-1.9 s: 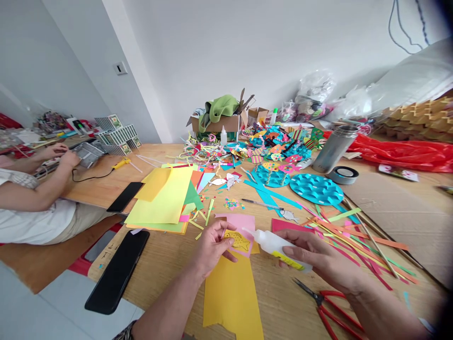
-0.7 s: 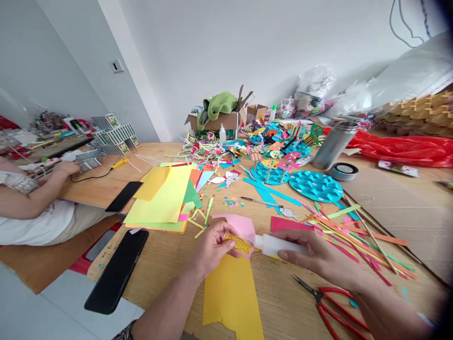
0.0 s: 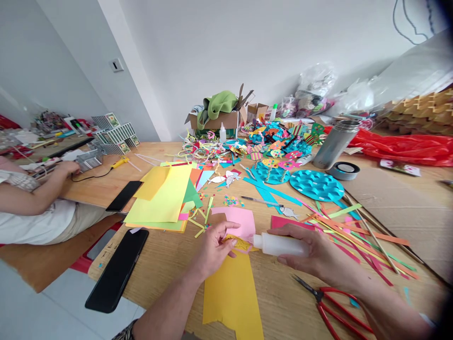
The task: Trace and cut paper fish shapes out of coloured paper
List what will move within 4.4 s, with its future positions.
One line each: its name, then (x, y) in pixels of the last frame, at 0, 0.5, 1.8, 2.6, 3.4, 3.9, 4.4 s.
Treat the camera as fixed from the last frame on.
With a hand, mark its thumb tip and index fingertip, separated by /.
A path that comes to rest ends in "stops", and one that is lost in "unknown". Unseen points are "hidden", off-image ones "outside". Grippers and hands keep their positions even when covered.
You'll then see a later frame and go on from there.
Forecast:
white glue bottle with yellow label: (280, 246) (281, 245) (272, 242) (270, 242) (268, 244) (287, 238) (289, 248)
pink paper with yellow fish cutout: (239, 236) (239, 236) (240, 243) (242, 247) (244, 250) (244, 246) (244, 244)
left hand: (240, 241)/(240, 227) (240, 240)/(239, 225) (241, 241)/(240, 230) (244, 245)/(242, 240) (244, 247)/(242, 243) (244, 245)/(240, 244) (243, 243)/(238, 242)
right hand: (278, 259)/(267, 239) (280, 257)/(268, 237) (280, 241)/(261, 231) (277, 243)/(262, 233) (277, 246)/(261, 236) (290, 244)/(275, 228) (286, 259)/(274, 241)

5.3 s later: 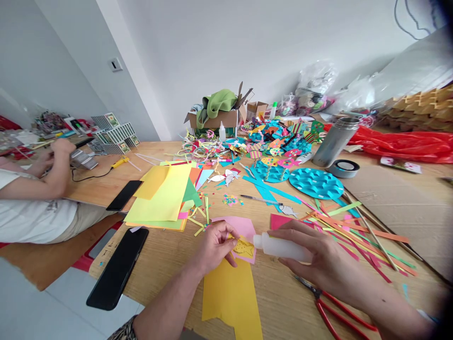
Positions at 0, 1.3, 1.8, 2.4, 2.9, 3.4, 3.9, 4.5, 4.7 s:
white glue bottle with yellow label: (281, 247) (277, 247) (277, 245) (276, 246) (275, 245) (275, 245) (275, 244) (276, 241) (283, 238)
left hand: (242, 242)/(237, 240) (244, 239)/(237, 228) (243, 239)/(238, 227) (243, 240)/(239, 228) (241, 238)/(239, 227) (240, 239)/(239, 227) (240, 240)/(240, 227) (243, 237)/(237, 228) (240, 236)/(235, 227)
right hand: (280, 253)/(262, 236) (290, 252)/(264, 242) (293, 252)/(264, 243) (292, 255)/(264, 245) (286, 260)/(262, 245) (288, 259)/(261, 243) (288, 259)/(262, 243) (289, 255)/(266, 235) (292, 252)/(273, 233)

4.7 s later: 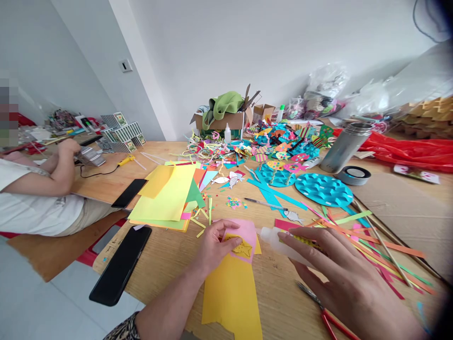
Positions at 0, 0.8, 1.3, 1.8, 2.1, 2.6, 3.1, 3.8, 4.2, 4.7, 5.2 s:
white glue bottle with yellow label: (289, 245) (307, 235) (312, 231) (305, 228) (303, 226) (303, 228) (303, 228) (303, 229) (301, 233) (293, 245) (289, 248)
pink paper with yellow fish cutout: (241, 243) (239, 239) (239, 227) (245, 211) (247, 216) (243, 217) (243, 217) (244, 217) (246, 218) stops
left hand: (243, 240)/(238, 230) (237, 232)/(235, 217) (237, 229)/(236, 216) (246, 216)/(246, 207) (248, 226)/(250, 210) (250, 228)/(246, 212) (249, 226)/(246, 211) (249, 227)/(248, 211) (246, 227)/(249, 214) stops
right hand: (298, 260)/(278, 239) (300, 244)/(300, 216) (324, 224)/(307, 218) (318, 229)/(312, 216) (316, 225)/(310, 217) (313, 226)/(308, 220) (312, 227)/(307, 220) (311, 227)/(306, 218) (302, 235)/(305, 224) (287, 251)/(299, 235) (283, 255)/(293, 238)

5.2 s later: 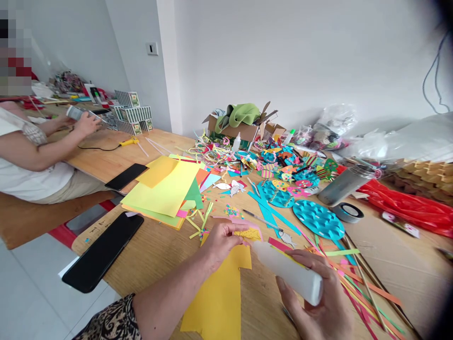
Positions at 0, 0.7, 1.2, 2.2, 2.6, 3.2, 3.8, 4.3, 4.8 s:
white glue bottle with yellow label: (289, 270) (290, 268) (287, 274) (289, 271) (293, 267) (292, 268) (299, 268) (330, 267) (333, 261)
left hand: (245, 241)/(252, 228) (243, 239)/(254, 228) (244, 244)/(256, 231) (245, 246)/(258, 234) (244, 245)/(258, 233) (244, 246)/(258, 234) (249, 245)/(259, 233) (251, 236)/(248, 229) (249, 240)/(248, 229)
right hand: (281, 276)/(295, 261) (281, 269)/(296, 261) (276, 272)/(287, 261) (277, 270)/(288, 260) (282, 263)/(297, 258) (281, 265)/(298, 260) (284, 265)/(302, 260) (324, 261)/(331, 263) (336, 255)/(342, 261)

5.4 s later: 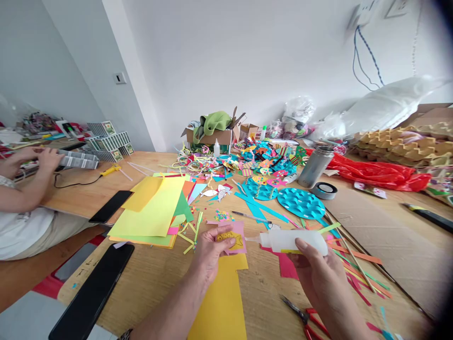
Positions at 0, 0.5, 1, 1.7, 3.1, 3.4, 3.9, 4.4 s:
right hand: (296, 236)/(297, 235) (294, 240)/(294, 237) (294, 241)/(294, 242) (290, 241)/(293, 239) (289, 239)/(289, 237) (287, 242)/(290, 240) stops

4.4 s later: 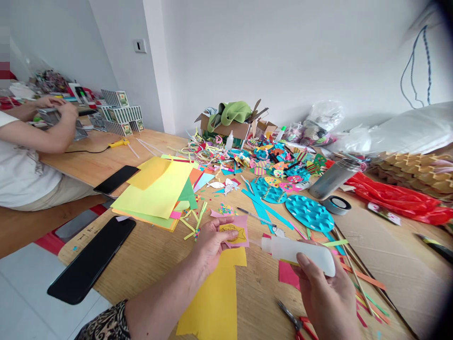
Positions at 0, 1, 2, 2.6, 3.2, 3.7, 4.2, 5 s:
white glue bottle with yellow label: (298, 254) (295, 254) (308, 253) (311, 251) (310, 249) (306, 248) (295, 242) (297, 239)
pink paper with yellow fish cutout: (234, 232) (233, 234) (238, 238) (243, 238) (240, 240) (243, 239) (242, 236) (222, 212)
left hand: (239, 231)/(234, 220) (237, 232)/(234, 222) (244, 238)/(238, 222) (240, 234)/(242, 218) (246, 240)/(241, 225) (244, 237)/(242, 224) (243, 234)/(243, 217) (220, 210)/(218, 193)
right hand: (297, 251)/(300, 247) (293, 252)/(294, 247) (310, 249)/(315, 248) (315, 246)/(320, 247) (314, 246)/(319, 248) (314, 244)/(316, 246) (307, 242)/(306, 241) (305, 247)/(303, 233)

